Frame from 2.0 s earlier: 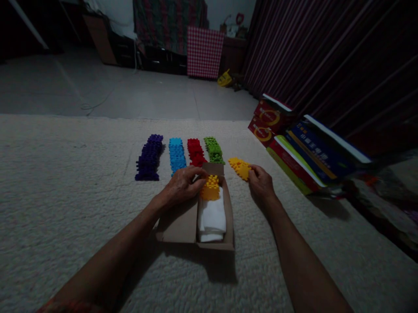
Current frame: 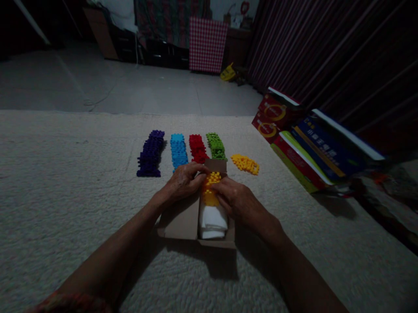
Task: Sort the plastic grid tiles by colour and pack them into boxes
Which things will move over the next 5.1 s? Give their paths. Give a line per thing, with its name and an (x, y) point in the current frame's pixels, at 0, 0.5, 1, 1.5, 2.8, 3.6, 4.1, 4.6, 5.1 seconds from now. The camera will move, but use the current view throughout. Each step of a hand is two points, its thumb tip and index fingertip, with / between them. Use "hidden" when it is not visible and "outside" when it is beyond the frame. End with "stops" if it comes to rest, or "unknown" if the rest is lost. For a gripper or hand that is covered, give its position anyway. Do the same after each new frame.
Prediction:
stack of yellow grid tiles: (212, 186) (211, 185) (211, 185) (210, 185) (211, 185) (211, 185) (211, 187) (212, 185) (215, 196)
right hand: (217, 194)/(210, 196) (217, 193)/(211, 194) (230, 179)/(223, 178) (216, 189)/(214, 187) (216, 192)/(213, 179) (216, 192)/(214, 180) (212, 192)/(211, 182) (213, 191)/(211, 182) (216, 200)/(214, 188)

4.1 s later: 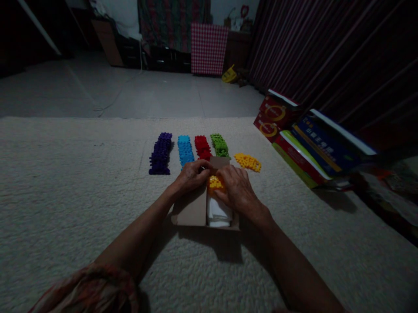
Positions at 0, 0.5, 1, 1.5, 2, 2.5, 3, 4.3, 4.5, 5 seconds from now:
stack of yellow grid tiles: (216, 182) (217, 180) (220, 189) (217, 186) (214, 187) (217, 189) (214, 189) (224, 176) (221, 170) (210, 163)
left hand: (206, 171)/(212, 170) (206, 171)/(212, 171) (206, 171)/(212, 171) (207, 171)/(213, 172) (207, 171)/(213, 172) (206, 171)/(212, 171) (206, 171)/(212, 172) (213, 175)/(220, 172) (219, 174)/(221, 172) (213, 160)/(209, 165)
right hand: (217, 187)/(216, 178) (218, 185)/(216, 177) (221, 193)/(219, 183) (220, 185)/(216, 181) (220, 186)/(215, 181) (217, 200)/(217, 190) (222, 198)/(217, 192) (230, 179)/(223, 169) (222, 174)/(216, 161) (226, 184)/(222, 185)

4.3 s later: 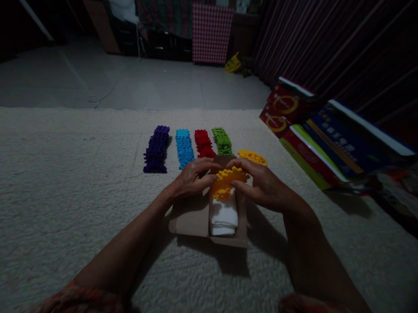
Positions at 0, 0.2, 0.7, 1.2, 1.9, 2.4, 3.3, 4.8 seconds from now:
stack of yellow grid tiles: (228, 178) (224, 171) (212, 162) (214, 164) (215, 163) (214, 167) (225, 183) (220, 182)
left hand: (215, 176)/(223, 173) (222, 176)/(224, 173) (216, 160)/(211, 165) (217, 163)/(214, 165) (217, 163)/(215, 165) (218, 169)/(220, 165) (219, 165)/(219, 170) (222, 175)/(225, 174)
right hand: (235, 182)/(227, 170) (226, 176)/(219, 161) (230, 187)/(225, 188) (227, 185)/(222, 188) (229, 179)/(230, 146) (216, 182)/(217, 148) (232, 193)/(220, 170) (219, 188)/(210, 160)

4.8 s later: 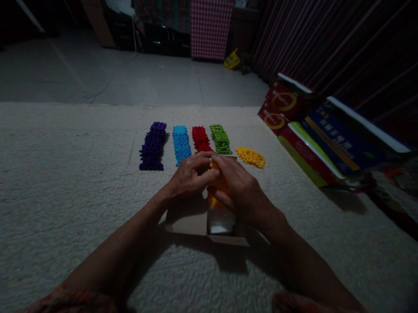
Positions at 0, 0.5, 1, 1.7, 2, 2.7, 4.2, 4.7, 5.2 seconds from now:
small cardboard box: (213, 212) (213, 212) (212, 220) (196, 231) (191, 236) (191, 236) (190, 214) (190, 230) (189, 227)
stack of yellow grid tiles: (217, 179) (215, 176) (210, 177) (190, 183) (189, 180) (191, 176) (156, 183) (174, 174) (185, 178)
left hand: (219, 172)/(222, 172) (214, 172)/(215, 174) (215, 173)/(210, 175) (194, 181)/(194, 181) (193, 178)/(191, 178) (193, 176)/(190, 177) (157, 181)/(162, 175) (174, 172)/(176, 170) (183, 170)/(184, 169)
right hand: (217, 186)/(207, 157) (219, 186)/(216, 155) (232, 190)/(228, 178) (217, 202)/(216, 187) (203, 222)/(198, 218) (205, 213)/(202, 214) (206, 198)/(209, 193) (221, 200)/(219, 194) (194, 183)/(194, 167)

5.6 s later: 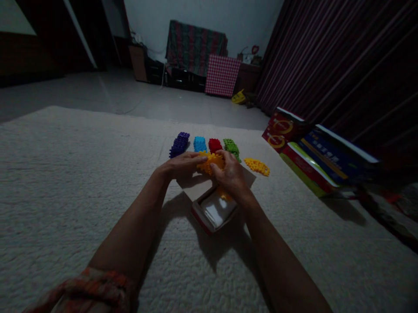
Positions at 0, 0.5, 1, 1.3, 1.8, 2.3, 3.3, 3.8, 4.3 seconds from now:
small bunch of yellow grid tiles: hidden hidden hidden hidden hidden hidden (225, 190) (226, 199) (223, 197)
right hand: (213, 163)/(215, 152) (233, 180)/(225, 180) (226, 200)/(227, 188) (221, 198)/(225, 187) (226, 185)/(223, 170) (218, 175)/(213, 159) (233, 188)/(228, 189) (233, 195)/(225, 196) (228, 201)/(221, 192)

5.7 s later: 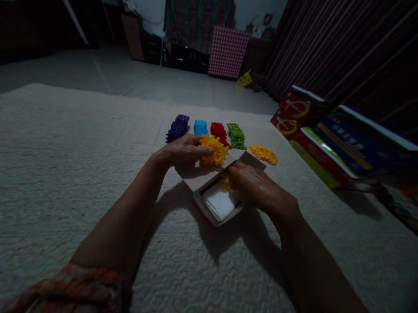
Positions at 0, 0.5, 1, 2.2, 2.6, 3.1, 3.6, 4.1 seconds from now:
small cardboard box: (217, 189) (217, 188) (211, 191) (210, 180) stops
stack of yellow grid tiles: (214, 150) (213, 149) (208, 153) (209, 153) (207, 151) (203, 141) (188, 144) (195, 143)
small bunch of yellow grid tiles: (227, 183) (229, 187) (226, 192) (228, 192) (228, 192) (228, 189) (227, 186) (226, 184)
yellow grid tile: hidden hidden hidden hidden (222, 155) (224, 179) (218, 182) (219, 184)
left hand: (215, 152)/(218, 150) (212, 150)/(216, 148) (207, 153)/(211, 152) (210, 154)/(213, 153) (208, 153)/(210, 152) (205, 144)/(207, 143) (189, 143)/(193, 145) (196, 140)/(199, 144)
right hand: (235, 185)/(224, 177) (234, 192)/(227, 180) (237, 194)/(223, 189) (215, 165)/(211, 145) (223, 163)/(218, 141) (229, 188)/(220, 167) (226, 189)/(212, 175) (233, 179)/(222, 173)

